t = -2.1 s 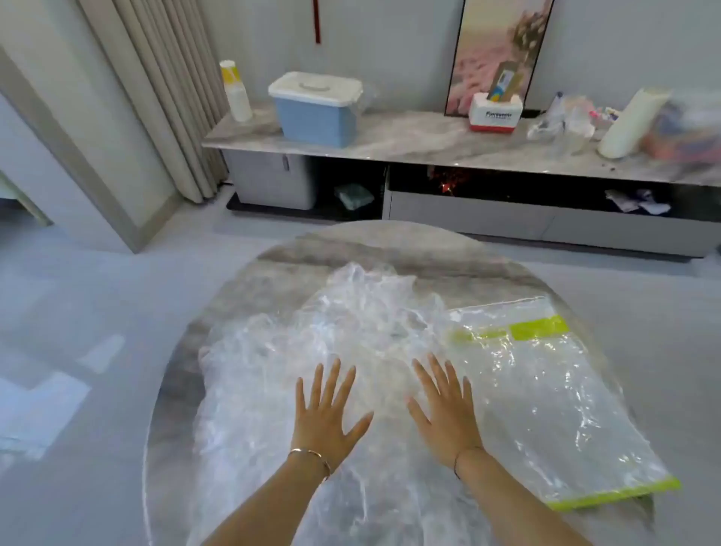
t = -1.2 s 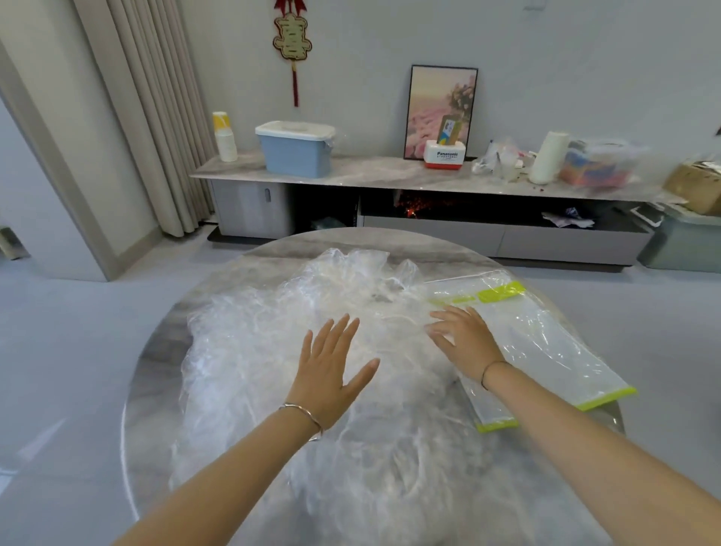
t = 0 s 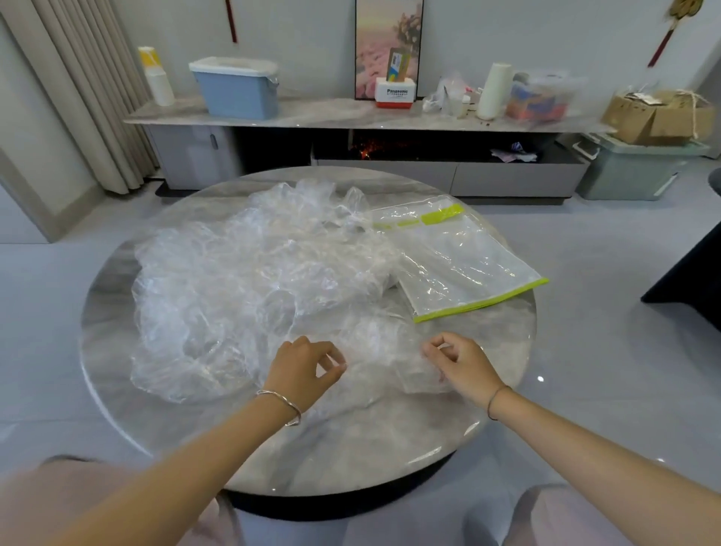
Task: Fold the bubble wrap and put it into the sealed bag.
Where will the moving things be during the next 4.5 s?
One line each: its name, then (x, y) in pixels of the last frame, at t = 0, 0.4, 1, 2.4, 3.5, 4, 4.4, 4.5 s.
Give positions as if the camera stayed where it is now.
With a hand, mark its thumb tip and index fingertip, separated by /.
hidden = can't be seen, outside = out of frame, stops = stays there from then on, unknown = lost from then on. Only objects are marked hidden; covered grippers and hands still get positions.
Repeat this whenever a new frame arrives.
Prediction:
clear plastic wrap piece: (383, 351) (397, 352) (381, 358) (394, 363) (380, 362) (377, 360) stops
left hand: (347, 359)/(344, 359) (387, 351)/(395, 324) (374, 364)/(374, 325) (386, 399)/(390, 364) (371, 376)/(380, 342) (370, 378)/(372, 345) (355, 350)/(349, 352) (351, 351)/(346, 346)
right hand: (423, 346)/(428, 358) (418, 334)/(409, 315) (396, 367)/(394, 332) (423, 383)/(422, 375) (374, 393)/(376, 374) (390, 376)/(389, 368) (388, 360)/(405, 373) (389, 361)/(405, 373)

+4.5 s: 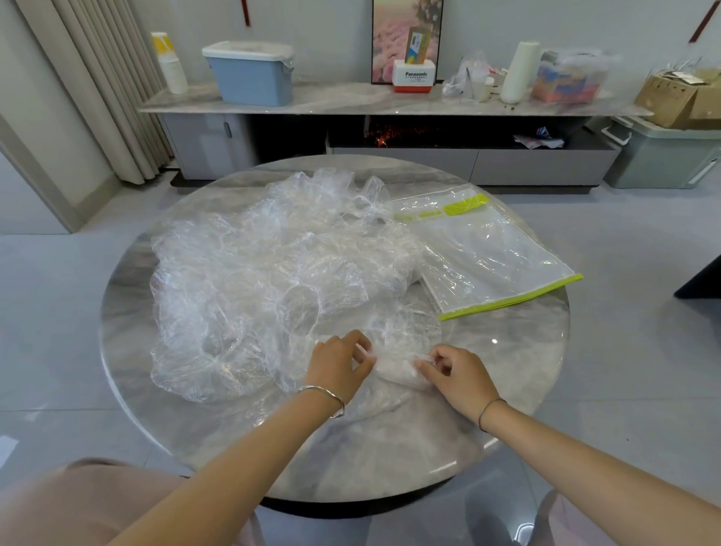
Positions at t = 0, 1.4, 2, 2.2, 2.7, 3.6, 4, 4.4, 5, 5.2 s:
clear zip bag with yellow-green trim: (482, 252) (482, 252) (482, 252) (482, 252) (482, 252) (478, 246) (478, 253) (475, 266) (478, 270) (481, 269)
clear plastic wrap piece: (398, 358) (394, 327) (381, 310) (382, 306) (407, 310) (520, 290) (524, 284) (514, 297) (528, 297) (512, 294)
left hand: (374, 350)/(369, 345) (386, 318)/(380, 316) (359, 293)/(370, 285) (365, 278)/(372, 298) (402, 312)/(396, 294) (475, 307)/(469, 296) (468, 314)/(461, 313) (451, 324)/(446, 324) (444, 310)/(446, 308) (438, 291)/(447, 287)
right hand: (414, 361)/(431, 374) (402, 323)/(402, 329) (394, 298)/(386, 292) (394, 276)/(392, 302) (417, 300)/(417, 282) (532, 284)/(536, 275) (535, 279)/(540, 271) (527, 291)/(526, 283) (543, 296)/(549, 289) (537, 293)/(530, 289)

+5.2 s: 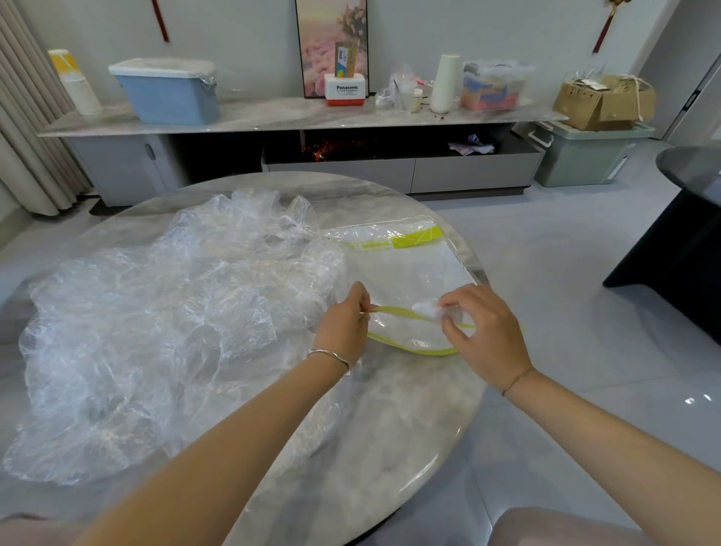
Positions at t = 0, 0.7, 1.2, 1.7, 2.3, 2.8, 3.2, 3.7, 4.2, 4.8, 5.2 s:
clear zip bag with yellow-green trim: (406, 285) (427, 277) (436, 282) (398, 260) stops
clear plastic wrap piece: (435, 310) (405, 293) (388, 283) (374, 249) stops
clear plastic wrap piece: hidden hidden hidden hidden hidden (233, 373) (238, 378) (276, 374) (318, 397) (321, 399) (324, 401)
left hand: (358, 314)/(365, 311) (357, 287)/(390, 226) (359, 285)/(386, 225) (372, 334)/(382, 316) (267, 405)/(255, 325) (222, 369)/(232, 315) (220, 384)/(227, 383) (249, 409)/(255, 378) (283, 385)/(284, 392) (304, 426)/(320, 371) (311, 429)/(323, 373)
right hand: (448, 311)/(442, 307) (448, 305)/(435, 297) (401, 300)/(389, 274) (407, 342)/(389, 341) (282, 428)/(285, 346) (259, 363)/(262, 327) (247, 400)/(246, 353) (308, 374)/(309, 375) (347, 386)/(356, 393) (337, 405)/(330, 359) (344, 410)/(337, 362)

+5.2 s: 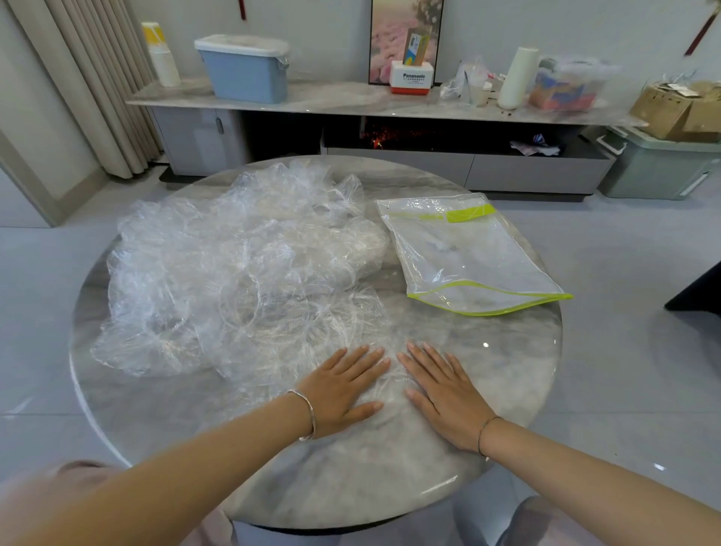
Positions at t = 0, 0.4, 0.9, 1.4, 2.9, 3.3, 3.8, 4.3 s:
clear plastic wrap piece: (393, 379) (377, 388) (386, 370) (389, 363) (392, 370) (407, 371) (392, 373) (393, 365)
left hand: (382, 403)/(391, 354) (362, 436)/(362, 385) (369, 428)/(371, 370) (372, 376)/(360, 361) (373, 368)/(375, 339) (385, 384)/(385, 376) (381, 416)/(382, 378) (388, 375)/(380, 366)
right hand: (418, 390)/(404, 344) (388, 428)/(381, 386) (409, 386)/(400, 389) (416, 361)/(418, 339) (415, 369)/(425, 362) (433, 361)/(431, 344) (416, 395)/(396, 376) (405, 368)/(412, 373)

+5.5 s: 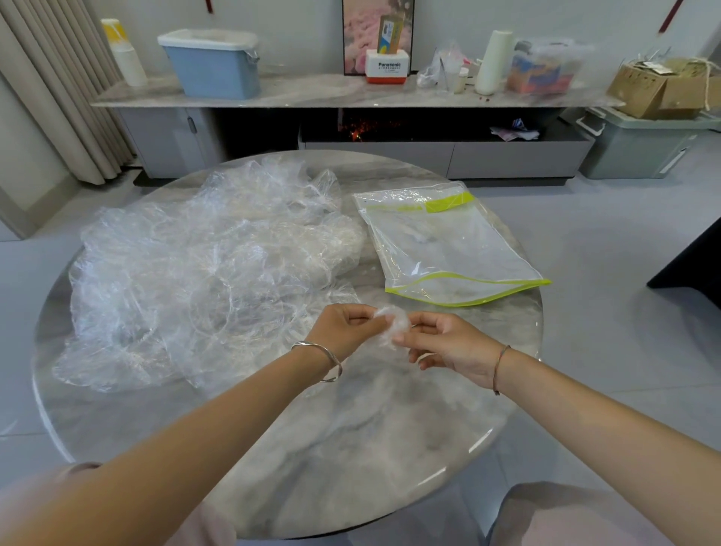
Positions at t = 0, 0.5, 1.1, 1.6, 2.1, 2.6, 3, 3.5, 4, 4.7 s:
clear zip bag with yellow-green trim: (443, 245) (443, 245) (472, 248) (488, 275) (452, 249) (441, 253) stops
clear plastic wrap piece: (391, 324) (466, 294) (465, 277) (450, 258) (435, 241) (422, 225) stops
clear plastic wrap piece: hidden hidden hidden hidden hidden hidden (325, 342) (337, 341) (350, 347) (359, 366)
left hand: (390, 318)/(391, 322) (425, 275)/(415, 248) (433, 225)/(442, 212) (433, 208)/(445, 202) (423, 262)/(418, 238) (337, 361)/(327, 336) (303, 332)/(306, 335) (321, 428)/(326, 340) (323, 404)/(335, 347) (324, 362)/(324, 360)
right hand: (390, 341)/(390, 329) (469, 296)/(484, 291) (459, 280)/(453, 255) (431, 274)/(436, 257) (418, 313)/(413, 292) (383, 357)/(373, 338) (349, 355)/(334, 315) (381, 350)/(375, 347) (379, 376)/(374, 379) (393, 357)/(388, 366)

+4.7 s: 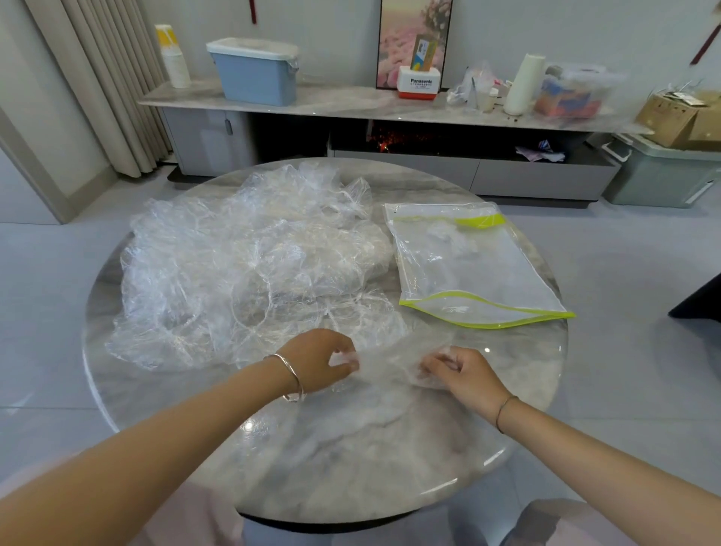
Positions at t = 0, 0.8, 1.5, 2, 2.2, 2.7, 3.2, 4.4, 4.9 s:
clear plastic wrap piece: (389, 366) (404, 382) (391, 386) (404, 377) (408, 368) (401, 369) (392, 373) (400, 375) (403, 361)
left hand: (358, 359)/(356, 357) (402, 400)/(404, 353) (378, 390)/(380, 372) (388, 404)/(399, 364) (393, 376)/(375, 371) (388, 376)/(380, 337) (372, 362)/(387, 356) (381, 363)/(383, 344) (391, 384)/(400, 366)
right hand: (422, 360)/(418, 368) (423, 394)/(413, 347) (404, 411)/(398, 377) (420, 388)/(414, 390) (429, 381)/(430, 387) (418, 390)/(411, 359) (404, 398)/(404, 368) (418, 373)/(427, 365) (428, 375)/(418, 367)

